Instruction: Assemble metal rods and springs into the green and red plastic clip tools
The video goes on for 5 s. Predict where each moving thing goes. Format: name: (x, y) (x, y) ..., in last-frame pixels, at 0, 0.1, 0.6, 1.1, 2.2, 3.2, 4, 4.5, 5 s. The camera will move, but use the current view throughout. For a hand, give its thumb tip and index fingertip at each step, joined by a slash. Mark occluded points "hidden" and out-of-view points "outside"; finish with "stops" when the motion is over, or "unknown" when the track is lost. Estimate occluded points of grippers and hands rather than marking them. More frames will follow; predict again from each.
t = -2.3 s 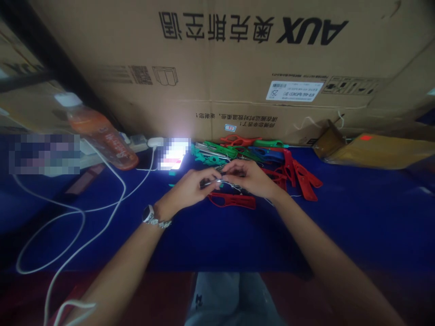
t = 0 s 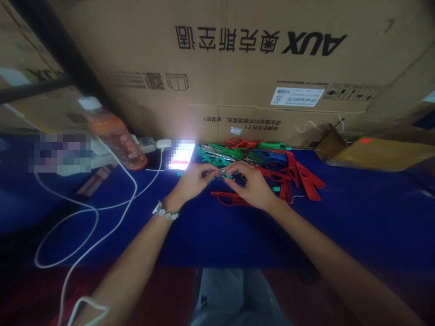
bent wire spring: (223, 171) (228, 168) (227, 168) (233, 169) (241, 175) (229, 185) (231, 187) (232, 186) (231, 183)
left hand: (218, 172)/(221, 175) (220, 171)/(221, 176) (222, 170)/(223, 175) (228, 172)/(227, 176) (234, 183)/(234, 186) (224, 192)/(223, 195) (225, 190)/(225, 192) (229, 190)/(229, 192) (230, 190)/(231, 182)
right hand: (225, 179)/(226, 177) (236, 169)/(239, 168) (232, 180)/(234, 179) (239, 181)/(241, 183) (244, 181)/(245, 184) (234, 186)/(236, 185) (238, 185)/(238, 184) stops

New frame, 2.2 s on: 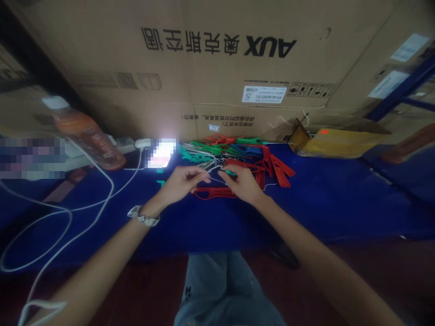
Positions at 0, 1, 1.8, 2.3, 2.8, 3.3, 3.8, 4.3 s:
bent wire spring: (215, 168) (207, 179) (209, 181) (210, 180) (209, 177) hidden hidden hidden
left hand: (208, 176)/(210, 179) (200, 185)/(200, 188) (202, 185)/(203, 186) (206, 183)/(206, 186) (207, 184)/(208, 176) (213, 178)/(213, 178) (209, 171)/(214, 165) (213, 185)/(216, 186)
right hand: (218, 174)/(220, 177) (211, 180)/(215, 180) (216, 179)/(217, 179) (217, 178)/(217, 179) (217, 176)/(216, 176) (217, 173)/(216, 176) (214, 171)/(215, 170) (221, 184)/(219, 179)

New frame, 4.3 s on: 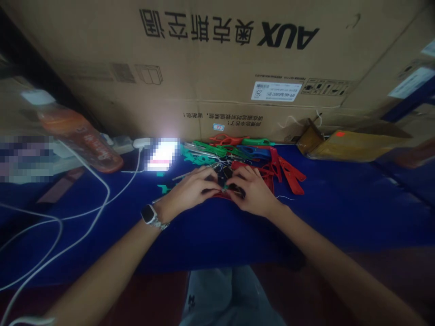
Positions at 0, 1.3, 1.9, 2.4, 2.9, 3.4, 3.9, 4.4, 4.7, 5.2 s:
left hand: (219, 191)/(222, 192) (219, 197)/(222, 181) (216, 192)/(226, 182) (217, 197)/(222, 194) (216, 195)/(217, 187) (210, 186)/(216, 188) (192, 185)/(209, 182) (189, 187)/(196, 179) (193, 184)/(200, 176) (215, 178)/(218, 175)

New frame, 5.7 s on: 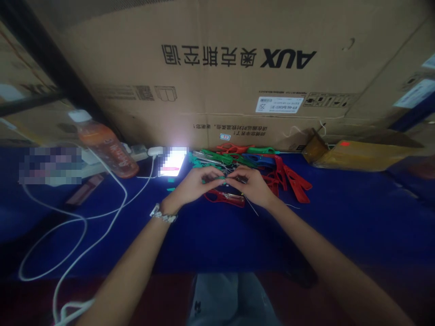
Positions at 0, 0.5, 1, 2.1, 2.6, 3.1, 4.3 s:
left hand: (224, 181)/(225, 179) (215, 179)/(215, 180) (210, 177)/(210, 182) (216, 185)/(216, 179) (215, 183)/(216, 178) (214, 178)/(214, 179) (196, 186)/(198, 186)
right hand: (224, 180)/(225, 181) (225, 187)/(227, 185) (224, 185)/(224, 185) (222, 184)/(223, 182) (222, 184)/(224, 183) (222, 183)/(224, 182) (219, 198)/(222, 186)

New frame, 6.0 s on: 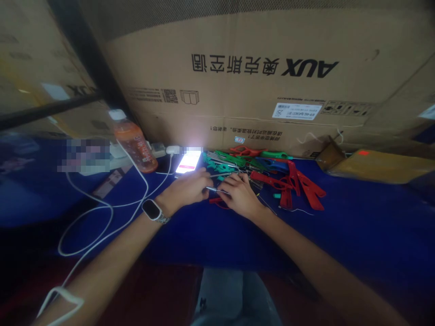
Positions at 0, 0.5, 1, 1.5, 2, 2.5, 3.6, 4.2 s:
red plastic clip half: (220, 202) (222, 200) (226, 195) (226, 195) (227, 196) (228, 197) (226, 198) (227, 194)
metal rod: (210, 188) (205, 198) (205, 194) (206, 194) (209, 193) (210, 192) (209, 198) (213, 193)
left hand: (205, 189)/(208, 191) (201, 200)/(202, 202) (208, 196)/(211, 193) (210, 196)/(213, 195) (212, 195)/(214, 193) (214, 194)/(217, 195) (211, 199)/(211, 201) (214, 192)/(213, 197)
right hand: (218, 192)/(219, 194) (215, 205)/(217, 200) (219, 196)/(221, 193) (219, 197)/(220, 193) (221, 194)/(221, 195) (221, 193)/(221, 197) (219, 201)/(216, 195) (219, 197)/(219, 193)

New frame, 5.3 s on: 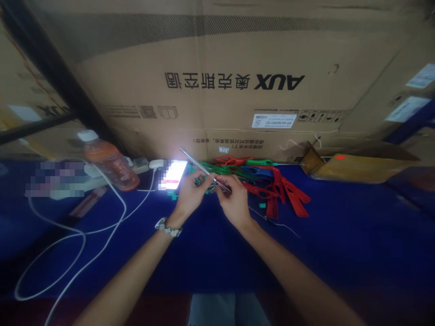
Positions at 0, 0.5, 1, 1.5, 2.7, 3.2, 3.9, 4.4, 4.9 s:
red plastic clip half: (225, 190) (223, 194) (224, 212) (223, 214) (224, 215) (225, 216) (222, 213) (219, 209) (222, 214)
metal rod: (203, 169) (202, 168) (202, 167) (200, 168) (195, 172) stops
left hand: (214, 174)/(209, 184) (214, 176)/(212, 182) (212, 178)/(211, 182) (211, 178)/(212, 180) (207, 176)/(203, 189) (209, 179)/(206, 190) (205, 178)/(206, 186) (206, 179)/(208, 187) (207, 177)/(201, 190)
right hand: (218, 185)/(214, 180) (217, 186)/(214, 180) (213, 189)/(216, 179) (213, 189)/(217, 181) (213, 191)/(216, 184) (211, 192)/(215, 188) (212, 192)/(216, 190) (211, 194)/(215, 191) (209, 195)/(213, 190)

